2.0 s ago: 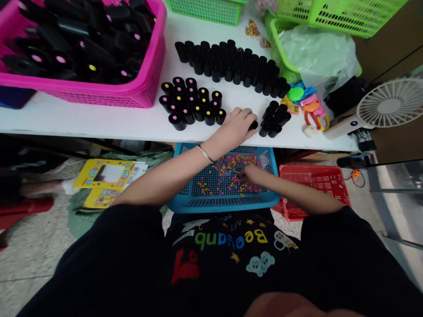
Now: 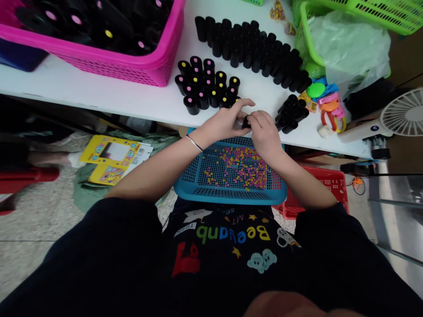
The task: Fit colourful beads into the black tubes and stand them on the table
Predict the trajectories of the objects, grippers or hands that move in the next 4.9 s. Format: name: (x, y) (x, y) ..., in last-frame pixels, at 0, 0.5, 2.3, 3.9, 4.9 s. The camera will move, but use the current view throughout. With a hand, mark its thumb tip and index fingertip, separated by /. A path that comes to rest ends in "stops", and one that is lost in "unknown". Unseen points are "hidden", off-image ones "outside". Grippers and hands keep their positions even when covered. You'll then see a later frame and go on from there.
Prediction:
black tube: (247, 122) (248, 123) (234, 76) stops
black tube: hidden hidden (268, 126) (256, 125) (247, 116)
left hand: (244, 130)/(252, 105) (246, 131)/(253, 105) (266, 131)/(267, 122) (252, 133)/(260, 110) (266, 125)/(273, 101)
right hand: (250, 123)/(237, 118) (249, 113)/(248, 113) (234, 160)/(233, 164) (256, 119)/(253, 116) unknown

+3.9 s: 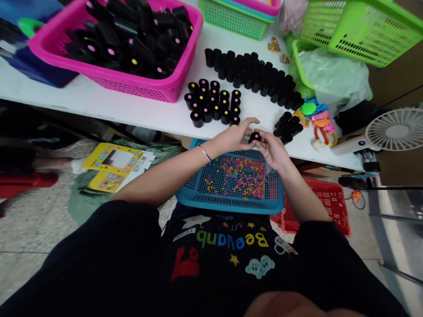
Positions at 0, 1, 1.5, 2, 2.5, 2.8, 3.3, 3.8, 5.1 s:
black tube: (255, 137) (248, 127) (244, 122) stops
black tube: hidden hidden (271, 135) (257, 141) (259, 140) (259, 140) (259, 141) (259, 142) (237, 89)
left hand: (251, 144)/(259, 124) (265, 138)/(270, 116) (270, 139)/(275, 130) (255, 147)/(264, 137) (255, 147)/(265, 125) (255, 147)/(264, 127) (254, 148)/(265, 128) (256, 147)/(264, 138) (273, 146)/(274, 139)

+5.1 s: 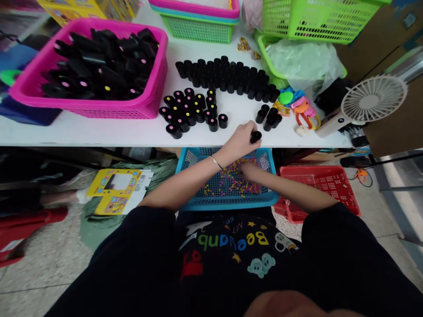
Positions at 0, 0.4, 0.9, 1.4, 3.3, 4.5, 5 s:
black tube: (255, 137) (244, 139) (242, 138) (243, 139) (233, 119) stops
left hand: (257, 141)/(257, 134) (243, 146)/(243, 123) (245, 146)/(241, 116) (242, 146)/(242, 117) (236, 145)/(238, 133) (237, 145)/(242, 129) (240, 137)/(240, 115)
right hand: (240, 175)/(240, 179) (248, 133)/(249, 135) (253, 142)/(241, 138) (248, 146)/(238, 140) unknown

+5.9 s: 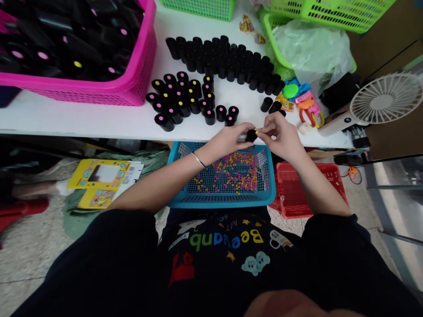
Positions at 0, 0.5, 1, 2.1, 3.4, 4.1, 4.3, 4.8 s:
black tube: (251, 136) (251, 134) (251, 135) (252, 135) (241, 118) stops
black tube: (279, 116) (279, 116) (279, 116) (279, 116) hidden (256, 134) stops
left hand: (250, 144)/(254, 129) (250, 145)/(253, 120) (251, 145)/(254, 119) (252, 144)/(256, 119) (277, 125)/(277, 123) (256, 142)/(259, 132) (257, 142)/(261, 127) (257, 142)/(263, 124)
right hand: (254, 134)/(261, 124) (251, 136)/(257, 124) (252, 136)/(258, 128) (251, 133)/(252, 128) (245, 178)/(244, 179) (258, 144)/(254, 145) (262, 132)/(257, 134) (264, 141)/(251, 138)

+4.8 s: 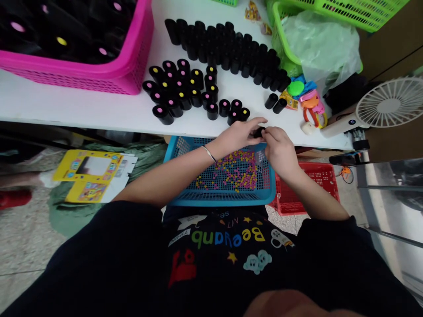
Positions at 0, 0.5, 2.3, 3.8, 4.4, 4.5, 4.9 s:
black tube: (258, 132) (257, 132) (241, 107) (240, 101) stops
black tube: (271, 101) (271, 101) (271, 101) (261, 130) (260, 130) (260, 131) (256, 116)
left hand: (259, 140)/(266, 122) (260, 139)/(265, 124) (246, 127)/(246, 113) (258, 138)/(263, 116) (259, 138)/(264, 116) (259, 138)/(265, 117) (256, 127)/(261, 110)

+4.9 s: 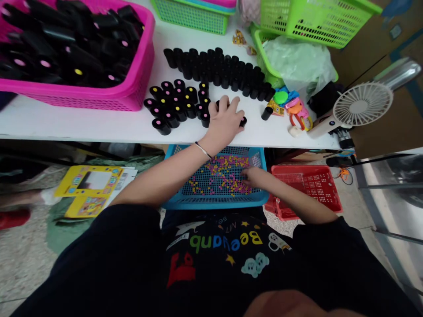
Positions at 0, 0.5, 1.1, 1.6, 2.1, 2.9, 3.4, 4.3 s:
black tube: (267, 113) (259, 123) (249, 135) (248, 135) (251, 134) (253, 133) (251, 133) (226, 119)
left hand: (247, 132)/(250, 117) (269, 122)/(273, 123) (248, 141)/(254, 122) (248, 142)/(255, 124) (250, 140)/(253, 122) (252, 143)/(253, 115) (246, 140)/(257, 117) (209, 140)/(188, 99)
right hand: (245, 182)/(242, 181) (246, 181)/(242, 186) (255, 131)/(251, 132) (257, 139)/(245, 135) (262, 130)/(253, 126) (239, 149)/(250, 110) (237, 145)/(246, 103) (216, 137)/(212, 100)

